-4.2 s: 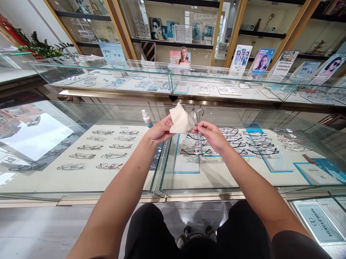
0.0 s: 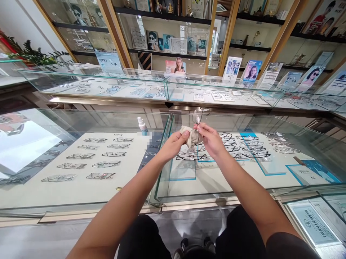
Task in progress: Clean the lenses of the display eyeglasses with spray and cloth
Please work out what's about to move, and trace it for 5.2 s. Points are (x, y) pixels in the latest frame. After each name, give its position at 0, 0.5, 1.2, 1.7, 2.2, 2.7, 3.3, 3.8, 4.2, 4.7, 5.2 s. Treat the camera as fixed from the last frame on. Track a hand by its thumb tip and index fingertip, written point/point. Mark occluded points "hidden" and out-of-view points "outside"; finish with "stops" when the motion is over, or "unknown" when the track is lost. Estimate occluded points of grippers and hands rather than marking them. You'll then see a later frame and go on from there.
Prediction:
thin metal-rimmed eyeglasses: (196, 126) (192, 128) (193, 127) (194, 127) (195, 125) (195, 127) (200, 123) (194, 130) (199, 126) (201, 124) (191, 132)
cream cleaning cloth: (190, 136) (188, 141) (189, 142) (187, 143) (192, 139) (189, 141) (183, 135) (182, 133) (186, 136) (192, 141) (183, 132)
left hand: (190, 131)/(190, 141) (191, 131)/(194, 132) (188, 130)/(193, 134) (190, 131)/(192, 132) (195, 138)/(195, 133) (187, 130)/(189, 138) (178, 124)/(183, 131) (176, 123)/(182, 129) (187, 130)/(188, 133) (194, 134)/(194, 140) (186, 127)/(187, 130)
right hand: (198, 127)/(196, 128) (192, 130)/(189, 131) (192, 129)/(190, 130) (191, 131)/(189, 133) (195, 127)/(191, 128) (192, 130)/(193, 133) (203, 123)/(201, 126) (196, 130)/(196, 133) (199, 127)/(199, 129) (202, 125)/(202, 127) (193, 134)/(192, 137)

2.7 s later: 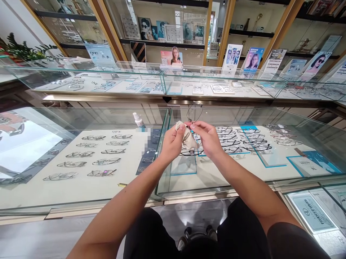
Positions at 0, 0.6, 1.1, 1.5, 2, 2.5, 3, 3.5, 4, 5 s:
thin metal-rimmed eyeglasses: (193, 122) (199, 118) (192, 125) (198, 121) (200, 119) (189, 127) (187, 130) (195, 123) (190, 130) (181, 119)
cream cleaning cloth: (187, 137) (181, 130) (180, 128) (185, 132) (191, 136) (181, 127) (176, 125) (164, 139) hidden hidden
left hand: (185, 125)/(187, 133) (175, 119)/(181, 126) (173, 118)/(180, 124) (185, 125)/(187, 129) (192, 129)/(193, 135) (183, 122)/(185, 125) (178, 118)/(178, 124) (169, 133)/(164, 133) (191, 133)/(182, 115) (175, 120)/(161, 111)
right hand: (191, 125)/(191, 128) (202, 118)/(200, 120) (195, 124)/(194, 128) (197, 122)/(198, 124) (201, 119)/(201, 121) (191, 129)/(191, 133) (189, 132)/(191, 135) (201, 121)/(202, 125) (195, 126)/(197, 133) (193, 126)/(199, 115)

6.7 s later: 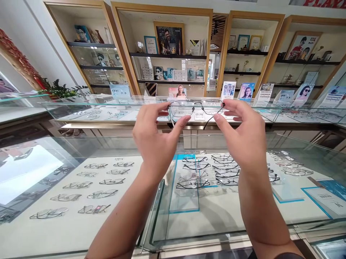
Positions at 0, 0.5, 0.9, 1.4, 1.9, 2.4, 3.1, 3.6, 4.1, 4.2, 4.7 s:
thin metal-rimmed eyeglasses: (196, 109) (194, 108) (191, 107) (190, 107) (187, 106) (192, 104) (195, 104) (193, 106) (193, 107) (193, 105) (189, 103)
left hand: (188, 116)/(174, 105) (187, 115)/(171, 101) (186, 114)/(169, 100) (185, 115)/(166, 97) (179, 114)/(162, 95) (183, 117)/(166, 99) (183, 116)/(170, 102) (182, 115)/(168, 102) (185, 117)/(169, 103) (185, 116)/(169, 102) (181, 112)/(164, 97)
right hand: (217, 115)/(221, 102) (215, 116)/(218, 105) (213, 117)/(216, 107) (211, 117)/(212, 105) (210, 118)/(208, 104) (218, 114)/(218, 95) (219, 113)/(219, 95) (217, 113)/(215, 97) (216, 114)/(215, 97) (216, 114)/(215, 98) (211, 114)/(210, 94)

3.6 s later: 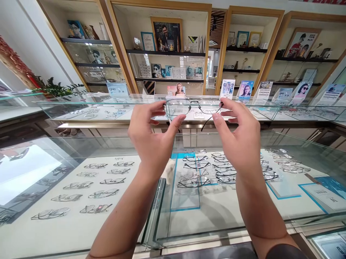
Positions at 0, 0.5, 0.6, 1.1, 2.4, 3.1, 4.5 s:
thin metal-rimmed eyeglasses: (194, 108) (194, 108) (194, 107) (190, 104) (183, 106) (187, 108) (193, 120)
left hand: (183, 117)/(169, 104) (186, 118)/(169, 105) (186, 118)/(169, 104) (181, 113)/(165, 99) (176, 113)/(153, 95) (182, 117)/(163, 98) (194, 126)/(177, 95)
right hand: (217, 115)/(215, 99) (216, 116)/(216, 99) (216, 116)/(215, 99) (212, 116)/(211, 96) (214, 110)/(210, 95) (221, 110)/(210, 95) (195, 123)/(197, 124)

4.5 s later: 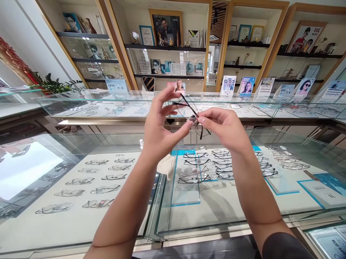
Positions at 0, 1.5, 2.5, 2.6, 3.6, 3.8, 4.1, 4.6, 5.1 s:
thin metal-rimmed eyeglasses: (193, 115) (256, 147) hidden hidden hidden hidden hidden hidden hidden
dark round-rimmed eyeglasses: hidden hidden hidden hidden (219, 158) (202, 150) (198, 147) (203, 142) (195, 147)
left hand: (194, 121)/(177, 89) (198, 152)/(185, 151) (187, 145)/(184, 144) (186, 148)/(187, 146) (179, 135)/(184, 138) (172, 134)/(185, 132) (170, 130)/(188, 124) (192, 133)/(193, 126) (190, 147)/(191, 145)
right hand: (195, 118)/(197, 120) (254, 140)/(258, 144) (251, 151)/(252, 152) (248, 159)/(249, 160) (233, 148)/(231, 145) (212, 135)/(212, 137) (207, 134)/(209, 140) (216, 131)/(217, 140) (212, 133)/(213, 142)

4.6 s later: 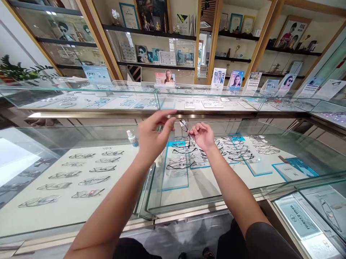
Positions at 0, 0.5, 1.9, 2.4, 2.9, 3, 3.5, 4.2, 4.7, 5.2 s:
dark round-rimmed eyeglasses: (188, 132) (181, 137) (179, 139) (180, 139) (179, 138) (179, 138) (182, 134) (187, 128) stops
small white spray bottle: (132, 138) (132, 138) (132, 138) (132, 138) (132, 138) (132, 138) (132, 138) (132, 138) (131, 139) (147, 135)
left hand: (174, 123)/(175, 116) (176, 137)/(178, 136) (175, 139)/(174, 140) (166, 133)/(166, 135) (171, 139)/(169, 128) (170, 139)/(167, 126) (177, 144)/(180, 137) (171, 142)/(173, 132) (141, 139)/(127, 135) (153, 133)/(152, 135)
right hand: (200, 122)/(201, 130) (196, 124)/(197, 132) (181, 138)/(182, 140) (184, 140)/(186, 142) (181, 137)/(184, 139) (180, 137)/(184, 140) (184, 134)/(186, 136) (189, 130)/(190, 131) (188, 131)/(190, 131) (186, 132)/(189, 134)

